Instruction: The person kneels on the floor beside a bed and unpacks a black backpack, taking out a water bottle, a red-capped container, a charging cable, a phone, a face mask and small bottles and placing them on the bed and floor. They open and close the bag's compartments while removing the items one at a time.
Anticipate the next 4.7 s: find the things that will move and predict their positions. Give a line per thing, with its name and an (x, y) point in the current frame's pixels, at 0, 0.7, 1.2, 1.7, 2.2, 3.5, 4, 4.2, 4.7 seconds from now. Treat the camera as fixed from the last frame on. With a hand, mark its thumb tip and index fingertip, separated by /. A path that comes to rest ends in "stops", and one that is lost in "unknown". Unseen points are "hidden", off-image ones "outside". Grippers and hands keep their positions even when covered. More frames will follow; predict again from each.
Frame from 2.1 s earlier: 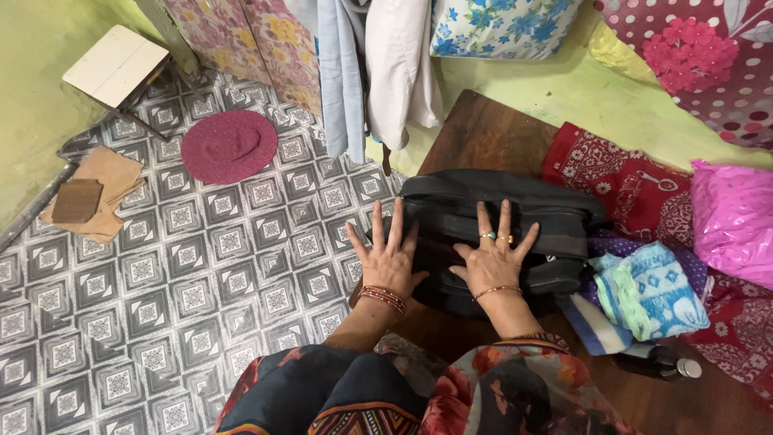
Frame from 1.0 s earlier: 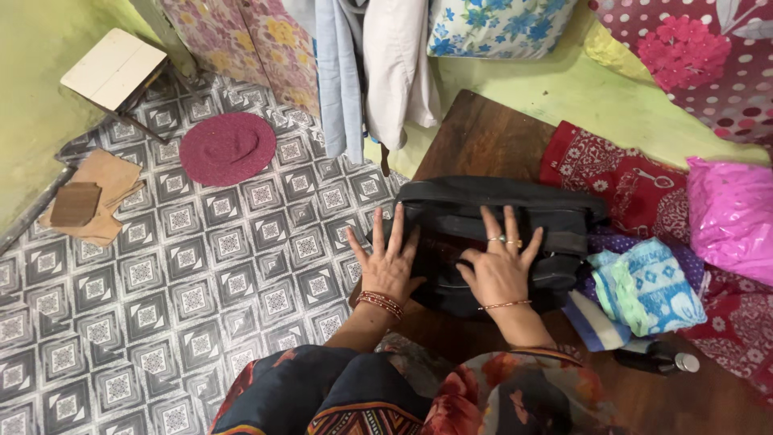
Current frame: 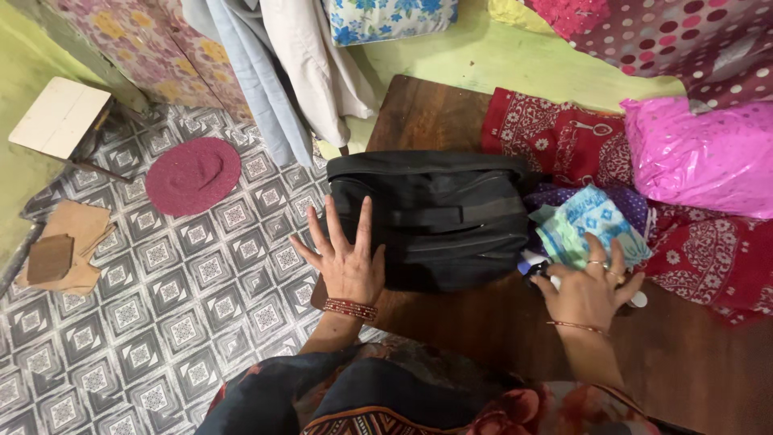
small black item: (537, 269) (522, 303) stops
left hand: (382, 248)/(369, 200) (389, 249)/(371, 208) (380, 232)/(368, 192) (372, 258)/(365, 212) (375, 256)/(371, 213) (379, 245)/(359, 193) stops
right hand: (533, 283)/(545, 278) (527, 262)/(542, 253) (451, 235)/(464, 235) (448, 261)/(447, 241) (446, 259)/(448, 214) (453, 228)/(457, 199) (438, 228)/(452, 202) stops

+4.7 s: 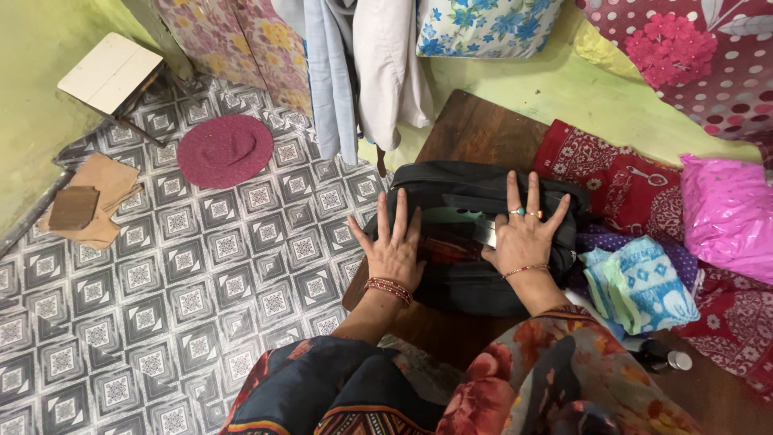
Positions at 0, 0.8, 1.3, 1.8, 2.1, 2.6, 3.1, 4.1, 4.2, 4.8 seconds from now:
round steel container: (486, 231) (476, 255) (477, 271) (513, 326) (520, 350) (513, 346) (510, 338) stops
left hand: (424, 264)/(417, 208) (449, 281)/(448, 233) (465, 298)/(482, 279) (496, 357)/(520, 351) (502, 374)/(519, 367) (484, 376)/(507, 352) (486, 387)/(500, 345) (523, 368)/(545, 319) (525, 363)/(550, 314) (528, 323)/(543, 268)
right hand: (487, 255)/(505, 228) (485, 283)/(503, 258) (492, 308)/(509, 285) (516, 377)/(543, 356) (523, 393)/(546, 379) (516, 384)/(535, 375) (505, 379)/(527, 364) (532, 347)/(570, 320) (538, 342)/(580, 315) (535, 304)/(584, 274)

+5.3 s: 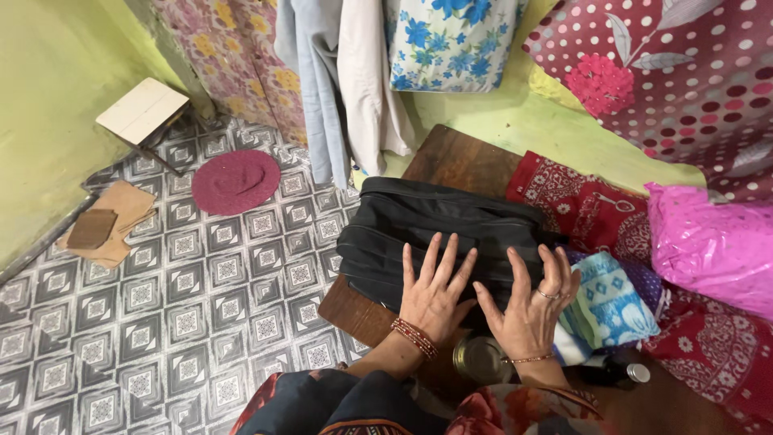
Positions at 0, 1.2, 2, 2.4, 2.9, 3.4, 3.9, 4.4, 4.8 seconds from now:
left hand: (471, 304)/(473, 247) (443, 287)/(431, 232) (428, 307)/(411, 266) (420, 321)/(402, 279) (403, 296)/(383, 248) (385, 288)/(361, 253) (379, 290)/(361, 236) (380, 287)/(343, 232) (380, 290)/(344, 234)
right hand: (478, 284)/(513, 251) (446, 257)/(474, 222) (440, 286)/(451, 273) (431, 285)/(435, 263) (415, 279)/(409, 262) (392, 270)/(390, 251) (393, 269)/(385, 241) (381, 266)/(374, 237) (374, 252)/(376, 235)

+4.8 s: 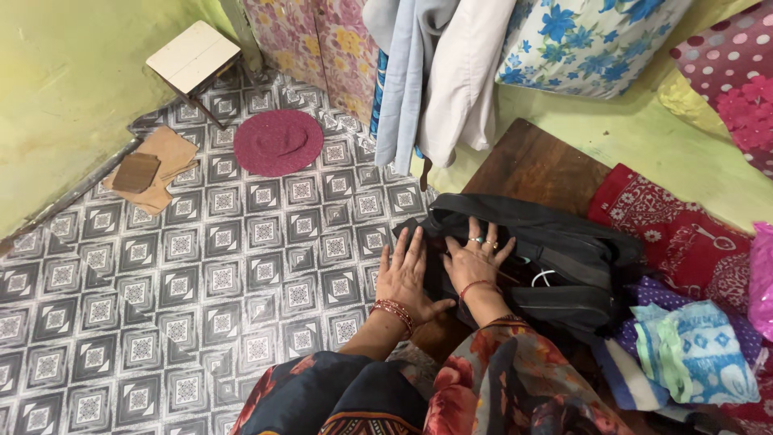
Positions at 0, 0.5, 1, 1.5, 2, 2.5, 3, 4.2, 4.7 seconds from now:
red-capped water bottle: hidden hidden hidden (458, 251) (457, 251) (460, 252) (478, 276) (578, 312) (683, 357)
left hand: (454, 306)/(420, 239) (449, 310)/(421, 241) (446, 310)/(420, 240) (450, 312)/(418, 244) (448, 316)/(422, 251) (453, 313)/(424, 247) (453, 315)/(426, 236) (545, 334)/(546, 271) (628, 373)/(637, 295)
right hand: (443, 258)/(446, 240) (440, 253)/(445, 239) (443, 245)/(439, 241) (463, 261)/(460, 250) (454, 270)/(465, 243) (455, 268)/(469, 243) (474, 290)/(482, 259) (555, 319)/(592, 295) (639, 349)/(699, 326)

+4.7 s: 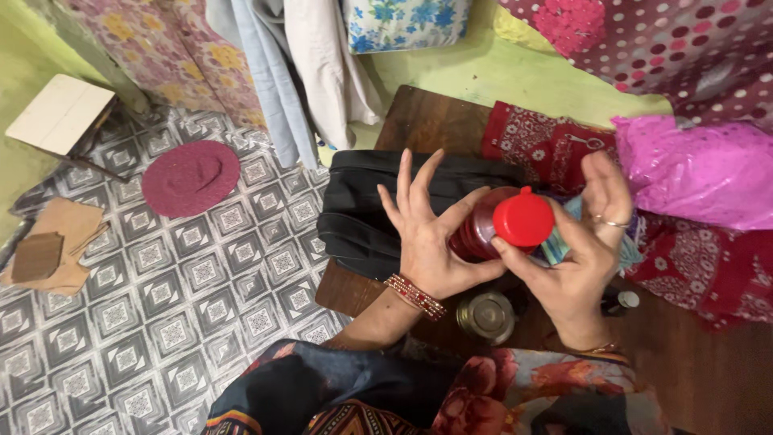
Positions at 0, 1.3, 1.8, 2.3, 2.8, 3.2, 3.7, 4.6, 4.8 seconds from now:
red-capped water bottle: (501, 224) (659, 308) (653, 327) (655, 320) (595, 326) stops
left hand: (504, 264)/(488, 195) (610, 348)/(615, 279) (608, 350)/(608, 297) (613, 349)/(607, 289) (596, 328)/(594, 262) (505, 273)/(488, 214) (418, 266)/(390, 248) (415, 282)/(392, 247) (414, 284)/(392, 249)
right hand: (499, 238)/(533, 201) (633, 331)/(674, 310) (615, 337)/(655, 318) (618, 330)/(665, 298) (591, 314)/(616, 272) (517, 280)/(524, 243) (454, 264)/(461, 256) (457, 246)/(478, 225) (458, 241)/(476, 226)

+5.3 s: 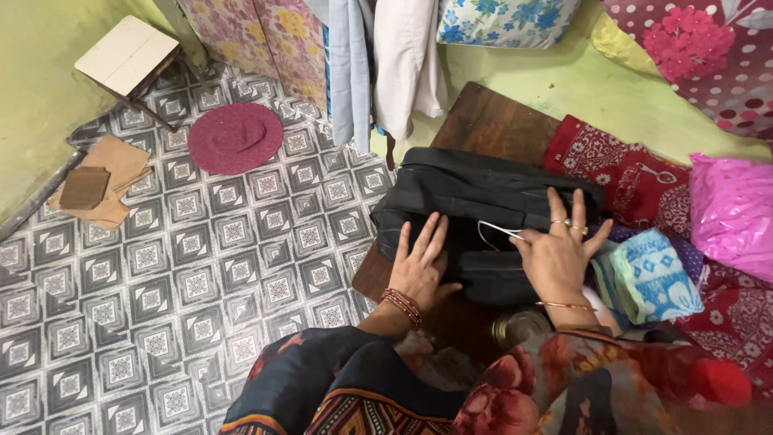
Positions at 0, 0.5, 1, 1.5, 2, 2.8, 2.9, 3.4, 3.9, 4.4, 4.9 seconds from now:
white charger with cable: (498, 233) (542, 223) (635, 225) (581, 216) (510, 197) (647, 176) (673, 177) (720, 204) (589, 205) (575, 226) (611, 239)
left hand: (459, 287)/(440, 255) (471, 252)/(454, 217) (519, 248)/(509, 212) (509, 235)/(501, 226) (515, 213)/(499, 214) (517, 254)/(507, 214) (532, 258)/(526, 223) (557, 245)/(552, 235) (551, 212)/(545, 204) (561, 241)/(553, 230) (599, 263)/(582, 258)
right hand: (511, 243)/(520, 238) (576, 226)/(584, 219) outside/(762, 214) (667, 213)/(673, 213) (498, 244)/(500, 222) (658, 209)/(656, 203) (688, 230)/(689, 220) outside (601, 222)/(610, 223) (580, 244)/(586, 237) (594, 261)/(608, 244)

